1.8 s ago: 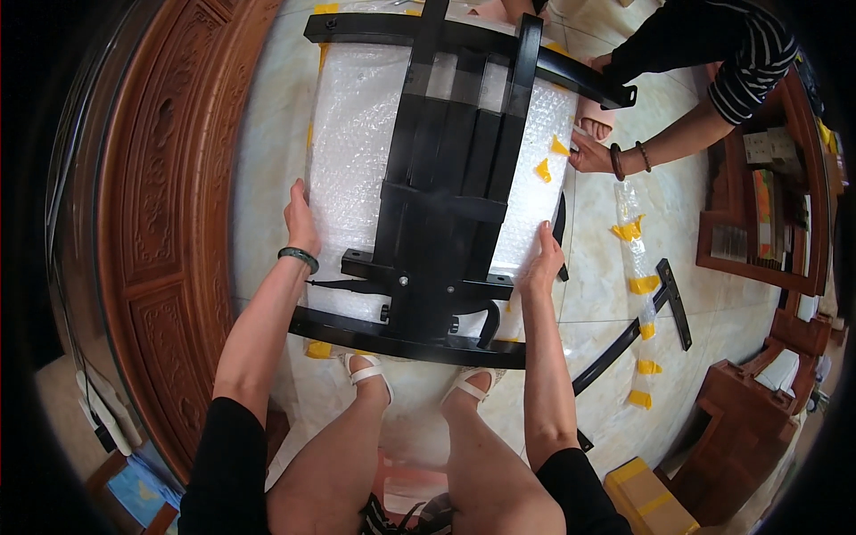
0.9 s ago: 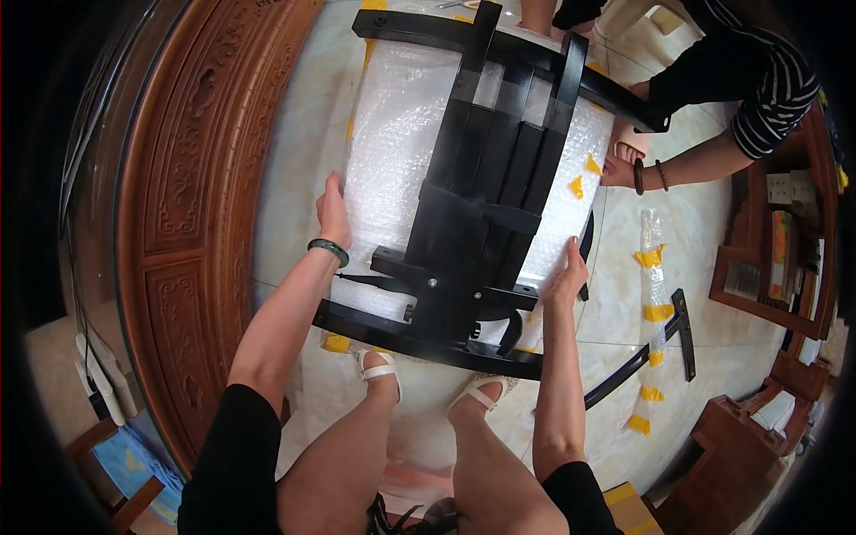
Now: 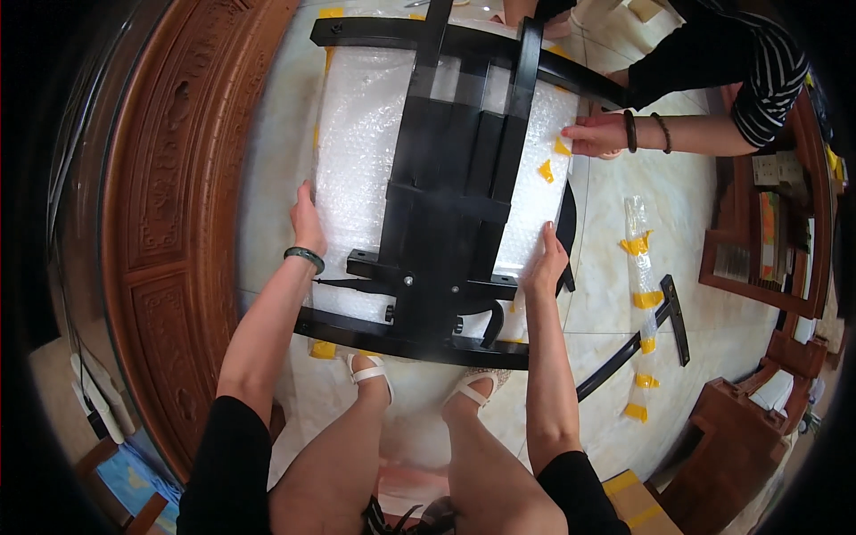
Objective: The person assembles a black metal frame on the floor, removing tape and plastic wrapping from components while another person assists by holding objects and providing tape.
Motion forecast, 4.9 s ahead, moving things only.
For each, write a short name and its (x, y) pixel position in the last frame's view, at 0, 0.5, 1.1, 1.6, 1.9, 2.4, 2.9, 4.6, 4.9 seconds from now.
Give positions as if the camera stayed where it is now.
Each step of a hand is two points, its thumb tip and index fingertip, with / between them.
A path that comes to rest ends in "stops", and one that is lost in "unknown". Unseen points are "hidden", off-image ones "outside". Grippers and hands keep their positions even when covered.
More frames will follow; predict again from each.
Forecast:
left hand: (306, 180)/(327, 186) (308, 180)/(328, 184) (318, 170)/(342, 181) (325, 173)/(344, 185) (325, 180)/(343, 193) (326, 184)/(342, 198) (327, 185)/(341, 198) (338, 191)/(329, 191) (360, 175)/(361, 170)
right hand: (551, 224)/(536, 233) (555, 225)/(539, 233) (562, 231)/(545, 235) (555, 227)/(541, 235) (544, 223)/(532, 232) (539, 221)/(529, 231) (539, 221)/(528, 232) (533, 235)/(535, 245) (533, 237)/(536, 245)

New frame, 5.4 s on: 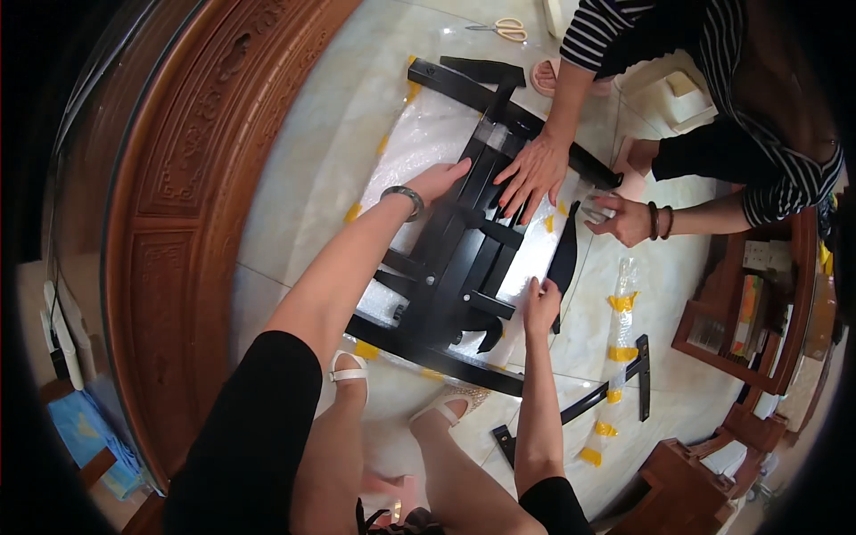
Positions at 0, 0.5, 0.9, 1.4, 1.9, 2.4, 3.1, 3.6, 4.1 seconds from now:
black metal frame with bubble-wrapped panel: (463, 227) (463, 227) (463, 227) (463, 227) (463, 227) (463, 227) (463, 227) (448, 224) (445, 219)
cream foam block: (555, 16) (555, 16) (555, 16) (555, 16) (555, 16) (517, 123) (402, 170) (414, 149) (419, 179)
left hand: (456, 159)/(458, 174) (472, 182)/(465, 176) (478, 185)/(472, 184) (471, 189)/(464, 181) (466, 182)/(451, 175) (467, 110)/(462, 102) (379, 200)/(376, 168) (374, 166)/(395, 138) (423, 189)/(422, 154)
right hand: (530, 275)/(537, 278) (515, 72)/(539, 50) (529, 73)/(545, 66) (529, 63)/(543, 63) (538, 78)/(551, 81) (522, 89)/(509, 91) (533, 236)/(532, 232) (500, 208)/(511, 217) (497, 208)/(501, 215)

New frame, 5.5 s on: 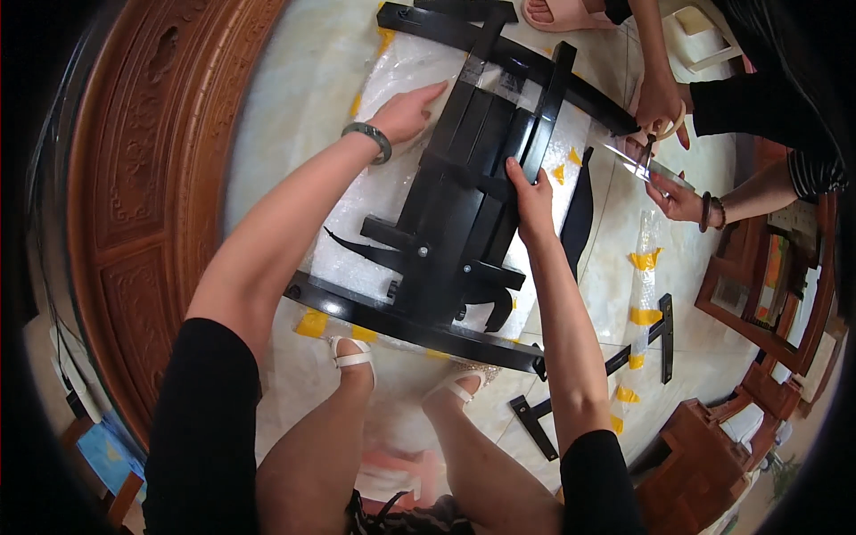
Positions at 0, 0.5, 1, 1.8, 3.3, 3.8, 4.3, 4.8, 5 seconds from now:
black metal frame with bubble-wrapped panel: (452, 181) (461, 182) (468, 180) (469, 182) (457, 184) stops
left hand: (433, 115)/(455, 87) (428, 113)/(455, 83) (498, 51)/(500, 53) (508, 58)/(504, 57) (449, 98)/(445, 99) (453, 62)/(455, 88) (475, 58)/(473, 76) (409, 131)/(409, 113) (403, 137)/(402, 115)
right hand: (517, 164)/(524, 166) (515, 165)/(518, 168) (507, 165)/(516, 171) (505, 160)/(519, 171) (524, 139)/(523, 139) (524, 136)/(523, 136) (529, 138)/(528, 143) (523, 72)/(499, 69) (520, 73)/(502, 75)

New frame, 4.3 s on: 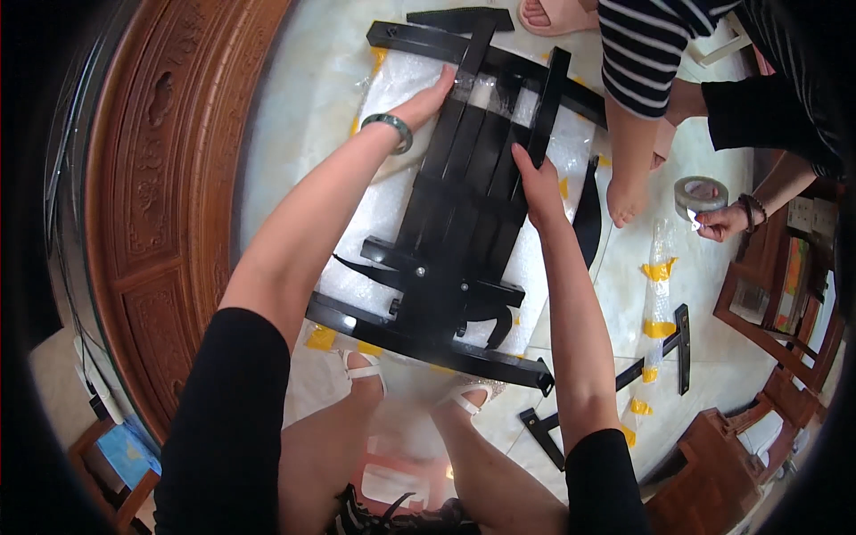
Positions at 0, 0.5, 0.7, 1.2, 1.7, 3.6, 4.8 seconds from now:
black metal frame with bubble-wrapped panel: (452, 201) (456, 203) (456, 203) (456, 203) (456, 203) (397, 187) (457, 198)
cream foam block: (403, 156) (417, 147) (416, 147) hidden hidden hidden (378, 205)
left hand: (463, 71)/(468, 88) (402, 152)/(403, 133) (397, 158)/(396, 136) (438, 169)/(430, 133) (452, 109)/(451, 105) (444, 28)/(424, 26) (423, 155)/(427, 138)
right hand: (526, 150)/(528, 154) (514, 82)/(489, 80) (511, 82)/(494, 86) (515, 94)/(494, 104) (552, 105)/(542, 90) (454, 183)/(475, 185) (523, 195)/(537, 198)

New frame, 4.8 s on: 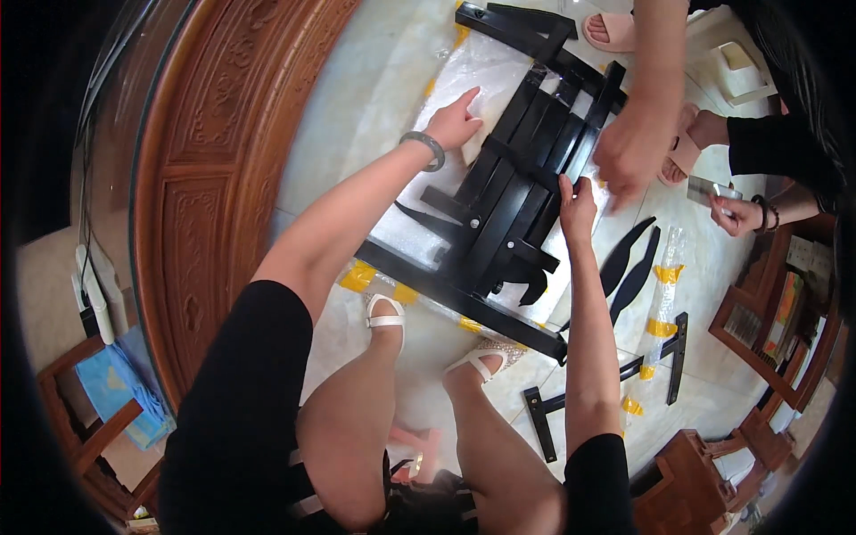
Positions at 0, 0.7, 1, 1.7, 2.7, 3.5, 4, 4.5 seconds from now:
black metal frame with bubble-wrapped panel: (502, 167) (495, 161) (505, 170) (499, 160) (526, 151) stops
cream foam block: (477, 131) (491, 157) stops
left hand: (477, 123)/(482, 110) (478, 120)/(487, 116) (380, 184)/(394, 185) (348, 229)/(357, 236) (339, 230)/(354, 231) (342, 232)/(363, 233) stops
right hand: (561, 174)/(571, 181) (553, 165)/(565, 179) (608, 275)/(590, 282) (548, 336)/(531, 326) (583, 350)/(562, 336) (595, 351)/(573, 331) (586, 360)/(565, 354) (573, 356)/(565, 346)

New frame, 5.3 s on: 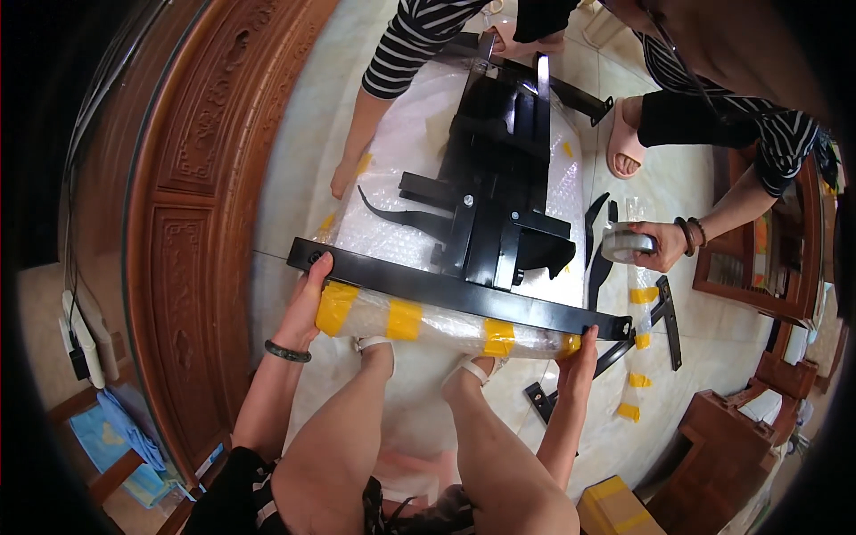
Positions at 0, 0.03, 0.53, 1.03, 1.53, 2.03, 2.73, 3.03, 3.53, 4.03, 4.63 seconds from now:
black metal frame with bubble-wrapped panel: (481, 144) (483, 144) (487, 149) (493, 143) (494, 144) (492, 144) (484, 149) (473, 161) (552, 121) outside outside
left hand: (325, 255)/(342, 255) (326, 255)/(343, 255) (318, 252)/(339, 253) (311, 243)/(336, 245) (317, 248)/(339, 249) (316, 245)/(341, 250) (316, 240)/(342, 247) (306, 216)/(341, 238) (311, 37)/(348, 77) outside (542, 49)/(539, 46)
right hand: (595, 328)/(570, 325) (596, 328)/(571, 325) (598, 326)/(571, 328) (610, 326)/(580, 328) (607, 327)/(580, 323) (608, 324)/(581, 327) (617, 324)/(588, 322) (636, 318)/(610, 302) (722, 229)/(680, 216) (720, 109)/(770, 65) (718, 38)/(715, 7)

